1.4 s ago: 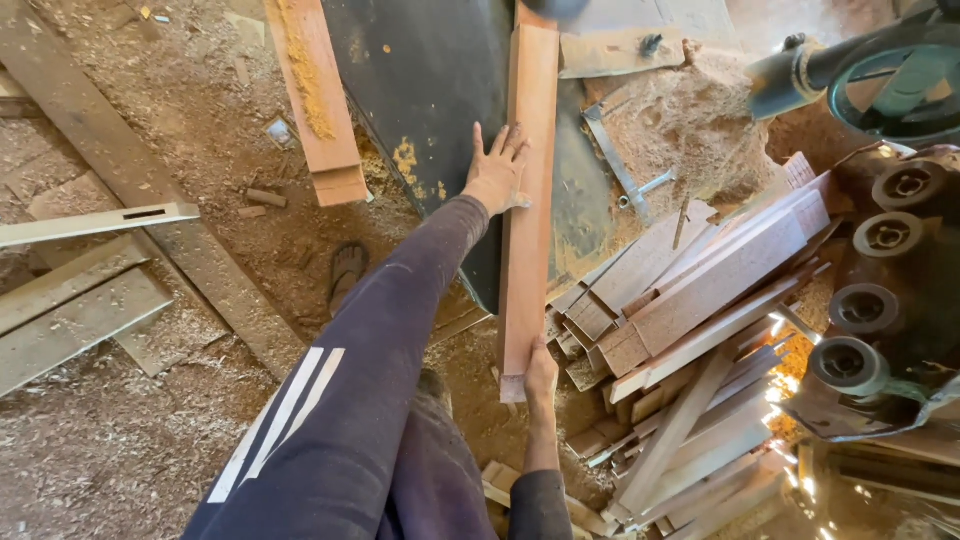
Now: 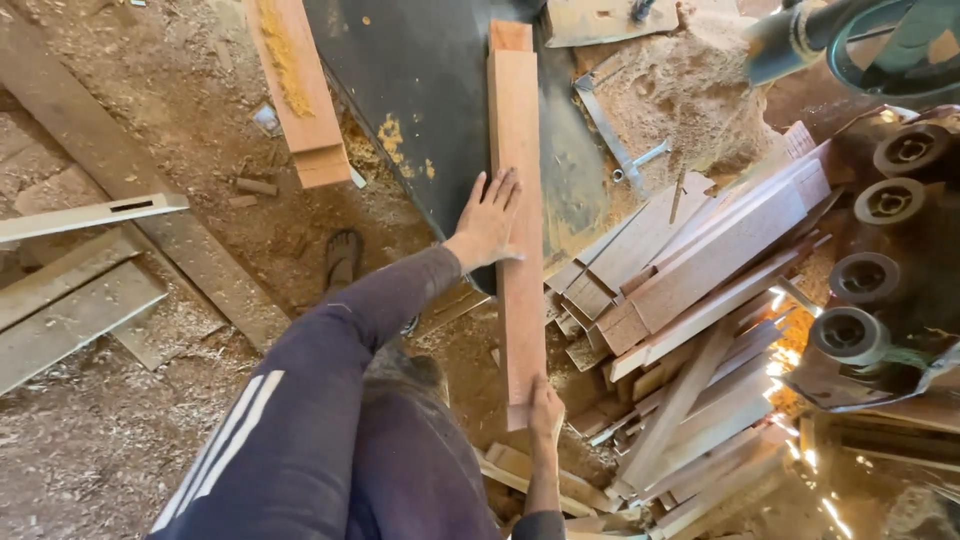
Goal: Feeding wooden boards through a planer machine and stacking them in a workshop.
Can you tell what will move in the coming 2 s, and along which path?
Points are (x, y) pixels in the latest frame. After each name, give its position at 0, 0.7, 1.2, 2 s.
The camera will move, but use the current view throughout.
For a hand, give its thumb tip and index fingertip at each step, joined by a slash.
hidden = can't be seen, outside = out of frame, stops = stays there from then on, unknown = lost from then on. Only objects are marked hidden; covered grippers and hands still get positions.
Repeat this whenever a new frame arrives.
long reddish wooden board with tenon ends: (518, 225) (521, 176) (472, 168) (533, 356)
left hand: (527, 258)/(521, 181) (528, 202)/(526, 130) (472, 192)/(489, 122) (537, 414)/(542, 365)
right hand: (541, 374)/(528, 391) (533, 322)/(531, 330) (445, 326)/(449, 334) (450, 475)/(493, 467)

